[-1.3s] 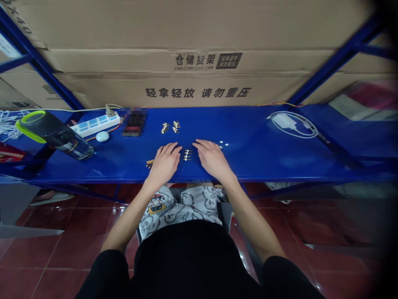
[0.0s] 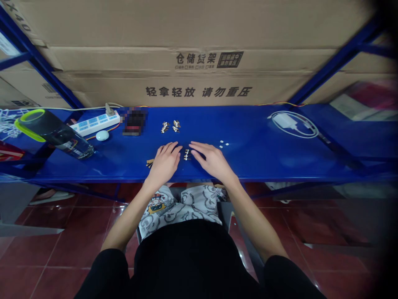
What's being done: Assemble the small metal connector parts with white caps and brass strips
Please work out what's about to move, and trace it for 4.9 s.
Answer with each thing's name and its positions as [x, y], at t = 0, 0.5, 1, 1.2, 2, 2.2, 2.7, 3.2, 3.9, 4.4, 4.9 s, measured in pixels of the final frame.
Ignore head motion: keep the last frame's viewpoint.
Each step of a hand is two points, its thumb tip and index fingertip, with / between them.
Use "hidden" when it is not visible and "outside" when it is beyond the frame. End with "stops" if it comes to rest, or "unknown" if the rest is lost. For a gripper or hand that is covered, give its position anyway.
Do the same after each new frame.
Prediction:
bunch of brass connectors with white caps: [187, 154] [186, 156] [185, 151] [187, 144] [184, 123] stops
brass strip: hidden hidden hidden hidden hidden hidden hidden [155, 150] [179, 161] [187, 160] [187, 154]
small white cap: hidden hidden hidden hidden [218, 150] [218, 150] [218, 151] [205, 151] [201, 151] [193, 155] [190, 154]
left hand: [179, 153]/[182, 146] [179, 153]/[182, 146] [179, 153]/[182, 147] [179, 154]/[182, 147] [178, 153]/[182, 147] [180, 152]/[184, 147] [151, 161]/[149, 157] [153, 151]/[154, 149] [175, 161]/[178, 161] [185, 160]/[185, 162] [185, 154]/[186, 155]
right hand: [194, 152]/[188, 145] [186, 161]/[182, 154] [188, 154]/[182, 154] [189, 144]/[184, 143] [184, 125]/[181, 122] [198, 121]/[194, 120] [220, 152]/[217, 150] [206, 150]/[204, 152] [202, 151]/[200, 152] [195, 156]/[192, 157] [192, 155]/[190, 154]

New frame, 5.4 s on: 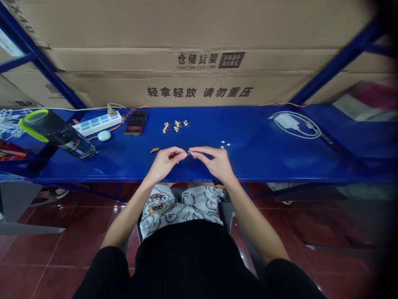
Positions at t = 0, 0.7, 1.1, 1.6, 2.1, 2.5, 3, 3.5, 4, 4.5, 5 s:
small white cap: [190, 153] [192, 153] [191, 154] [190, 155] [187, 157] stops
left hand: [187, 155]/[187, 155] [190, 156]/[190, 155] [190, 155]/[189, 154] [190, 156]/[189, 154] [188, 155]/[188, 154] [173, 156]/[185, 151] [174, 157]/[185, 149] [173, 157]/[184, 146] [173, 157]/[185, 147] [174, 157]/[185, 148] [174, 156]/[182, 151]
right hand: [193, 154]/[189, 152] [195, 155]/[190, 154] [190, 157]/[190, 155] [192, 157]/[189, 156] [190, 158]/[188, 159] [187, 160]/[185, 160] [195, 153]/[189, 146] [196, 153]/[188, 143] [195, 153]/[188, 146] [195, 152]/[189, 147] [195, 152]/[192, 145]

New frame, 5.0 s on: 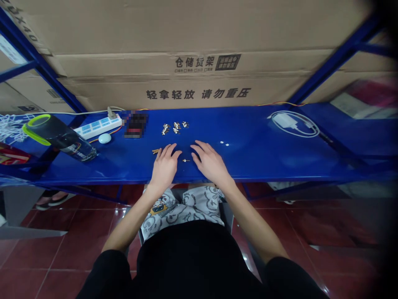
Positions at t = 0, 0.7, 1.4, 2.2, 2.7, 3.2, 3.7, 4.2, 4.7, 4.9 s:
brass strip: hidden [159, 150] [161, 150] [176, 152] [187, 154] [187, 154] [188, 156] [188, 154] stops
small white cap: [221, 147] [221, 147] [221, 147] [193, 150] [189, 152] [189, 153] [189, 155] [188, 153] [186, 153] [185, 153]
left hand: [174, 157]/[181, 152] [156, 152]/[156, 150] [157, 153]/[159, 152] [172, 152]/[173, 153] [184, 155]/[184, 156] [185, 155]/[185, 156] [187, 158]/[186, 158] [188, 157]/[185, 156] [185, 155]/[183, 156] [183, 155]/[182, 156]
right hand: [194, 153]/[192, 145] [203, 151]/[200, 144] [222, 148]/[219, 141] [195, 152]/[192, 151] [192, 155]/[188, 154] [192, 155]/[189, 153] [191, 157]/[189, 155] [191, 154]/[190, 152] stops

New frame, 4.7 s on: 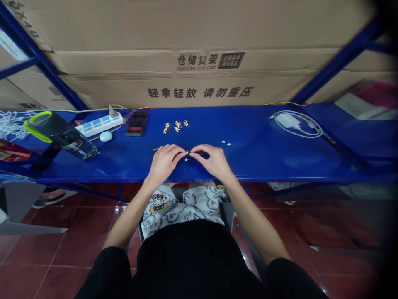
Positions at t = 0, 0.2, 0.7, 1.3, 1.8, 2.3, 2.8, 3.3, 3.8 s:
left hand: [186, 154]/[184, 155] [184, 154]/[183, 155] [182, 154]/[183, 154] [179, 153]/[184, 150] [178, 153]/[184, 148] [178, 153]/[183, 147] [178, 153]/[183, 147] [178, 154]/[184, 149] [178, 153]/[184, 146]
right hand: [191, 154]/[190, 155] [193, 152]/[190, 153] [193, 154]/[191, 156] [193, 155]/[190, 158] [194, 152]/[190, 155] [199, 152]/[194, 145] stops

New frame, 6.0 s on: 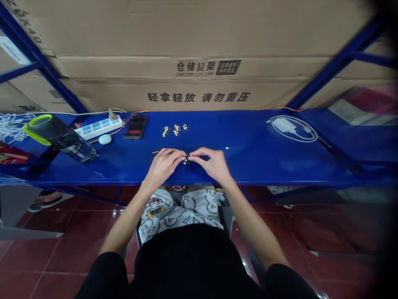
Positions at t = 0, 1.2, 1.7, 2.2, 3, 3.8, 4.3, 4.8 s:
right hand: [189, 157]/[190, 156] [190, 156]/[189, 158] [190, 156]/[188, 157] [200, 152]/[194, 146] stops

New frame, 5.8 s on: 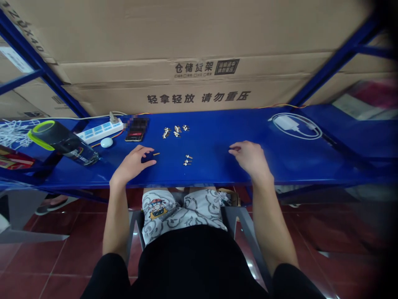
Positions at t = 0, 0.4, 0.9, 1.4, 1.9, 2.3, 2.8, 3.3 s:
brass strip: [156, 154] [157, 155] [187, 154] [190, 156] [191, 158] stops
small white cap: [229, 149] [226, 150] [194, 155] [192, 156] [192, 157] [193, 158] [192, 157] [192, 160]
left hand: [155, 160]/[155, 151] [156, 155]/[157, 156] [184, 153]/[185, 154] [188, 156]/[188, 157] [190, 160]/[192, 160] [193, 163]/[194, 160] stops
right hand: [231, 151]/[229, 148] [226, 151]/[224, 152] [196, 156]/[195, 155] [194, 158]/[194, 157] [193, 160]/[193, 159] [194, 158]/[193, 158] stops

